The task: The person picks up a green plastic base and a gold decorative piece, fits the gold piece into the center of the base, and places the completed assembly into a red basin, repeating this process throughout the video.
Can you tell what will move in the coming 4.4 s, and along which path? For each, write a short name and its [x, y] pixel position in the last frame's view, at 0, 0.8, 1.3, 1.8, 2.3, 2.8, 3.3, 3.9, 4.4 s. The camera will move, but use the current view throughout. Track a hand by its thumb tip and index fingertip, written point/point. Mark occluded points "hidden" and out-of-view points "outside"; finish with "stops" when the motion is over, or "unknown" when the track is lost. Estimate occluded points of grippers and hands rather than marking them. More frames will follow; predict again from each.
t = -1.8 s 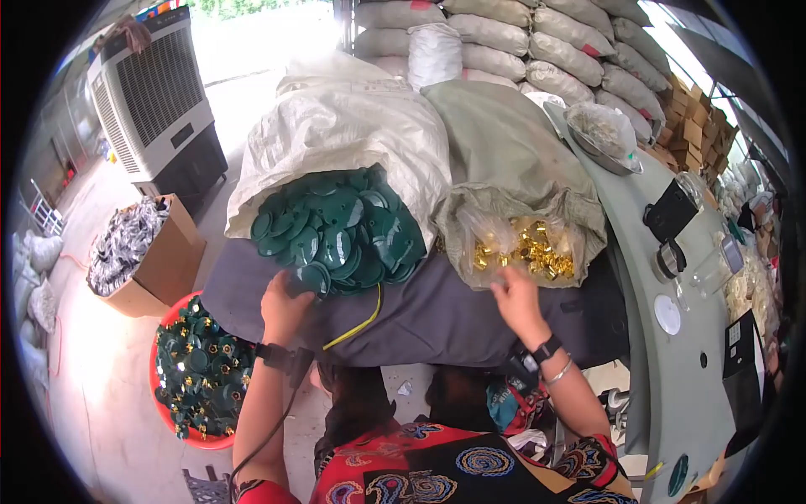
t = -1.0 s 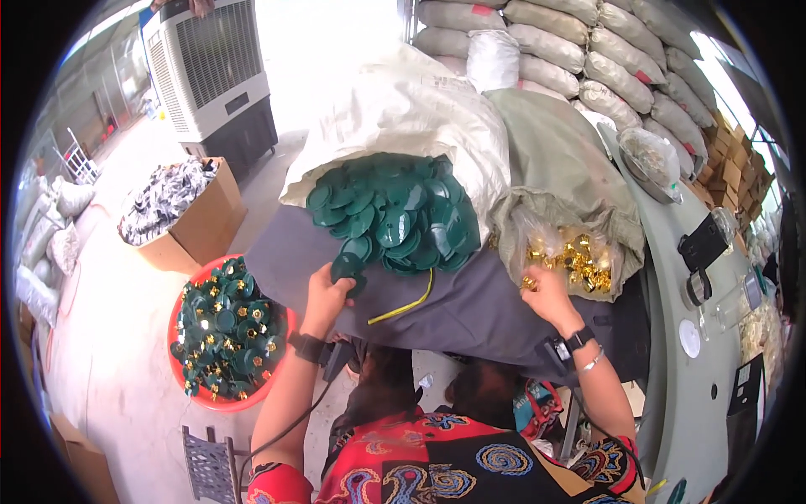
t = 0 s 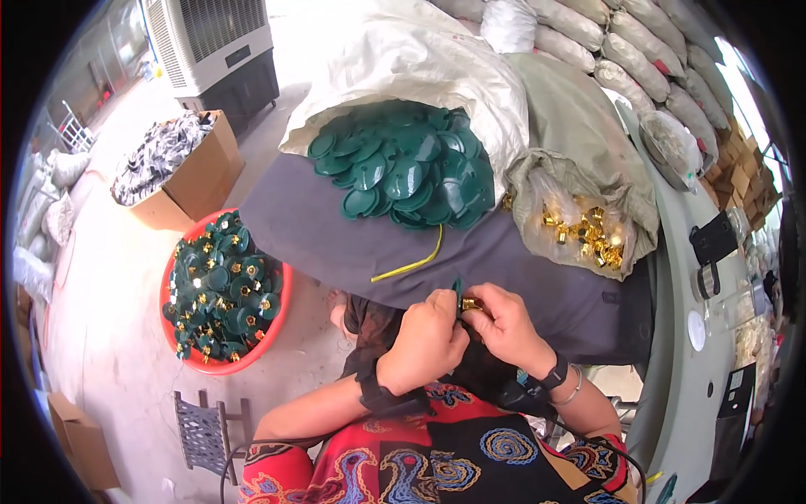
green plastic base: [457, 297] [209, 257] hidden hidden hidden hidden hidden hidden hidden
green plastic base: hidden hidden [367, 199] [426, 268] [457, 292] [456, 296] [459, 291] [204, 283] hidden
gold decorative piece: hidden hidden [567, 252] [501, 282] [480, 298] [474, 304] [469, 303] hidden hidden
left hand: [451, 325]/[453, 306] [211, 263]/[198, 252] [369, 217]/[361, 207] [419, 276]/[417, 276] [454, 308]/[453, 300] [451, 309]/[449, 300] [454, 320]/[462, 297] [214, 284]/[217, 285] [287, 228]/[281, 212]
right hand: [465, 314]/[465, 298] [561, 236]/[565, 232] [562, 261]/[563, 240] [504, 292]/[500, 277] [482, 308]/[479, 285] [474, 314]/[476, 289] [469, 310]/[467, 299] [565, 254]/[564, 243] [563, 256]/[567, 244]

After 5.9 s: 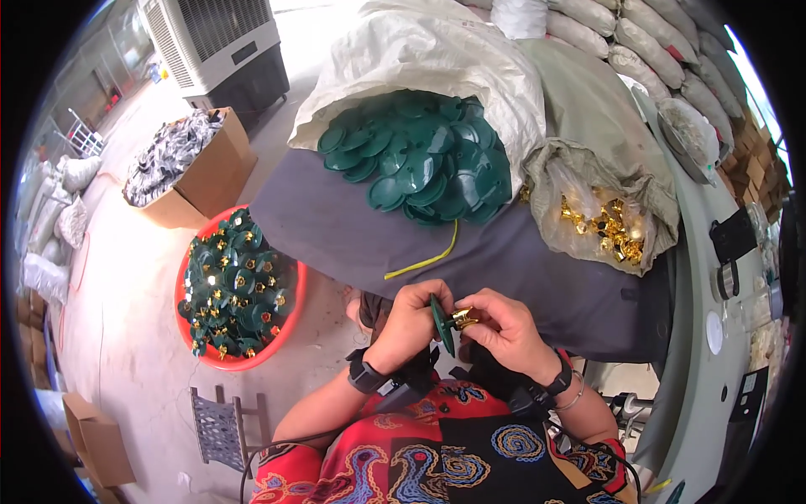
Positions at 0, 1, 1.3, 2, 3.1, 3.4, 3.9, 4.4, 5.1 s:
green plastic base: [442, 325] [201, 263] hidden hidden hidden hidden hidden hidden hidden
green plastic base: hidden hidden hidden [376, 190] [455, 296] [429, 296] [429, 302] [345, 304] hidden
gold decorative piece: hidden hidden hidden [566, 273] [480, 291] [447, 298] [441, 299] [357, 309] hidden
left hand: [445, 309]/[449, 312] [208, 273]/[212, 263] [264, 240]/[262, 219] [380, 215]/[376, 212] [448, 326]/[455, 303] [428, 314]/[429, 298] [434, 321]/[424, 319] [341, 310]/[344, 295] outside
right hand: [465, 326]/[459, 306] [585, 243]/[591, 229] [579, 236]/[585, 225] [566, 279]/[566, 266] [459, 302]/[461, 306] [439, 306]/[445, 304] [441, 301]/[446, 295] [456, 258]/[460, 250] [454, 263]/[457, 250]

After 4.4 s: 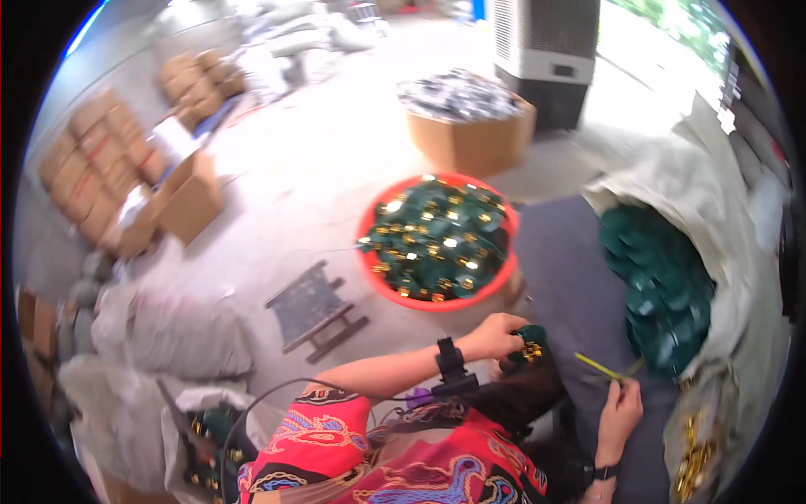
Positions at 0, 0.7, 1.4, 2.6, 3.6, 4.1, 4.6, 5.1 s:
green plastic base: hidden hidden hidden [590, 345] [593, 417] [591, 423] [439, 220] hidden
left hand: [523, 342]/[533, 334] [206, 362]/[205, 364] [606, 306]/[616, 293] [595, 334]/[598, 339] [604, 409]/[606, 412] [602, 423]/[607, 405] [444, 227]/[444, 228] [585, 250]/[600, 232]
right hand: [617, 384]/[623, 381] [610, 386]/[619, 379] [603, 392]/[611, 389] [670, 480]/[677, 480] [604, 437]/[620, 421] [593, 425]/[592, 418] [633, 435]/[632, 427] [636, 445]/[641, 438]

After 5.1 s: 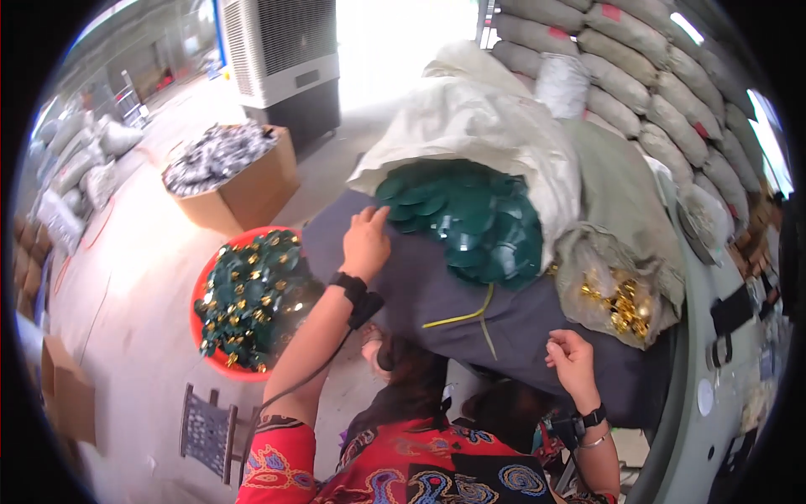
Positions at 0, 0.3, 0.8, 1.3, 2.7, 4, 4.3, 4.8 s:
green plastic base: hidden hidden [417, 260] [401, 258] [490, 324] [486, 346] [446, 334] hidden
gold decorative piece: hidden hidden hidden hidden [546, 346] [500, 347] [458, 345] hidden
left hand: [376, 233]/[380, 210] [378, 217]/[386, 201] [397, 270]/[412, 256] [402, 276]/[397, 242] [474, 332]/[478, 324] [483, 370]/[482, 358] [434, 349]/[435, 338] [294, 276]/[282, 263]
right hand: [549, 343]/[548, 335] [585, 340]/[591, 332] [601, 301]/[609, 296] [593, 310]/[593, 307] [545, 355]/[544, 338] [493, 355]/[494, 351] [487, 347]/[478, 345] [528, 343]/[524, 339]

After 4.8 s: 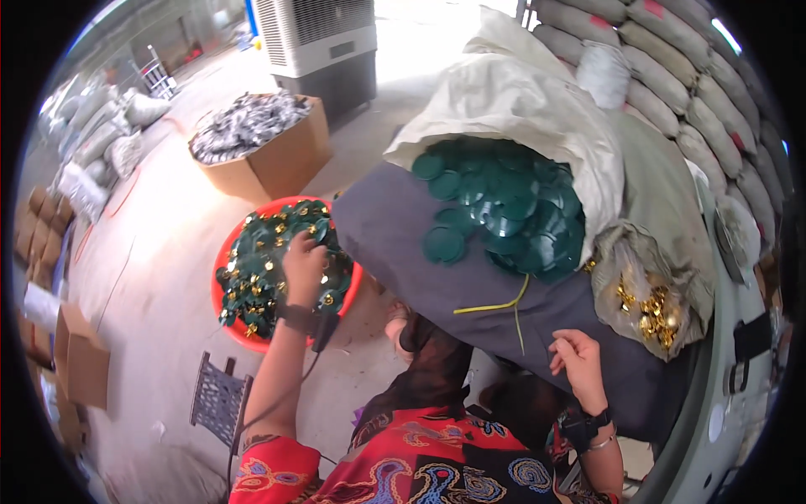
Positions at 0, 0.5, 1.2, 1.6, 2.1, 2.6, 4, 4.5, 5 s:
green plastic base: [443, 246] [440, 230] [515, 319] [539, 340] [535, 355] [314, 241] hidden hidden hidden
gold decorative piece: hidden hidden [606, 317] [551, 355] [413, 288] [322, 241] hidden hidden hidden
green plastic base: [455, 222] [455, 222] [455, 222] [455, 222] [455, 222] [455, 222] [513, 325] [522, 346] [507, 337]
gold decorative piece: hidden hidden hidden hidden hidden hidden [543, 344] [533, 351] [519, 339]
left hand: [322, 249]/[310, 235] [435, 246]/[430, 233] [510, 330]/[517, 324] [532, 358]/[536, 348] [510, 374]/[529, 349] [319, 253]/[317, 252] [507, 331]/[514, 326] [514, 359]/[525, 343] [501, 351]/[505, 335]
right hand: [558, 340]/[554, 335] [618, 331]/[626, 321] [599, 326]/[606, 313] [545, 364]/[553, 343] [530, 365]/[528, 367] [609, 321]/[614, 316] [543, 355]/[543, 335] [529, 356]/[535, 342] [515, 343]/[517, 337]

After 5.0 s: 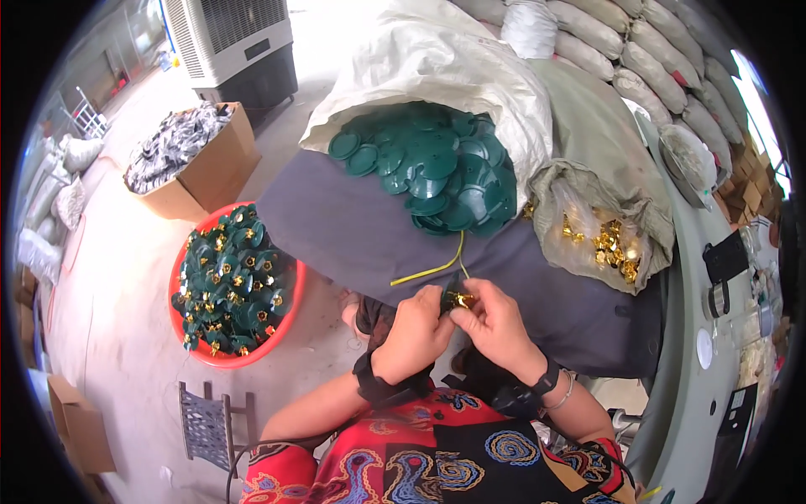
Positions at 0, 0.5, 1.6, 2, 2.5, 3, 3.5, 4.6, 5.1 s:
green plastic base: [450, 300] [416, 292] hidden hidden hidden hidden hidden hidden hidden
gold decorative piece: [463, 300] [430, 296] hidden hidden hidden hidden hidden hidden hidden
clear plastic bag of gold pieces: [602, 237] [602, 237] [602, 237] [602, 237] [602, 237] [594, 241] [627, 232] [639, 212] [615, 201]
gray-green woven sack: [598, 139] [598, 139] [598, 139] [598, 139] [598, 139] [604, 154] [626, 142] [624, 122] [604, 117]
left hand: [448, 315]/[449, 298] [407, 305]/[410, 287] [253, 349]/[251, 345] [378, 227]/[364, 191] [409, 238]/[417, 209] [407, 239]/[416, 210] [405, 236]/[415, 211] [608, 172]/[605, 135] [553, 123]/[555, 111]
right hand: [460, 304]/[462, 298] [463, 282]/[462, 270] [456, 281]/[460, 272] [452, 280]/[457, 275] [573, 272]/[579, 266] [643, 250]/[644, 249] [691, 221]/[679, 233] [708, 221]/[696, 222] [679, 196]/[687, 185]

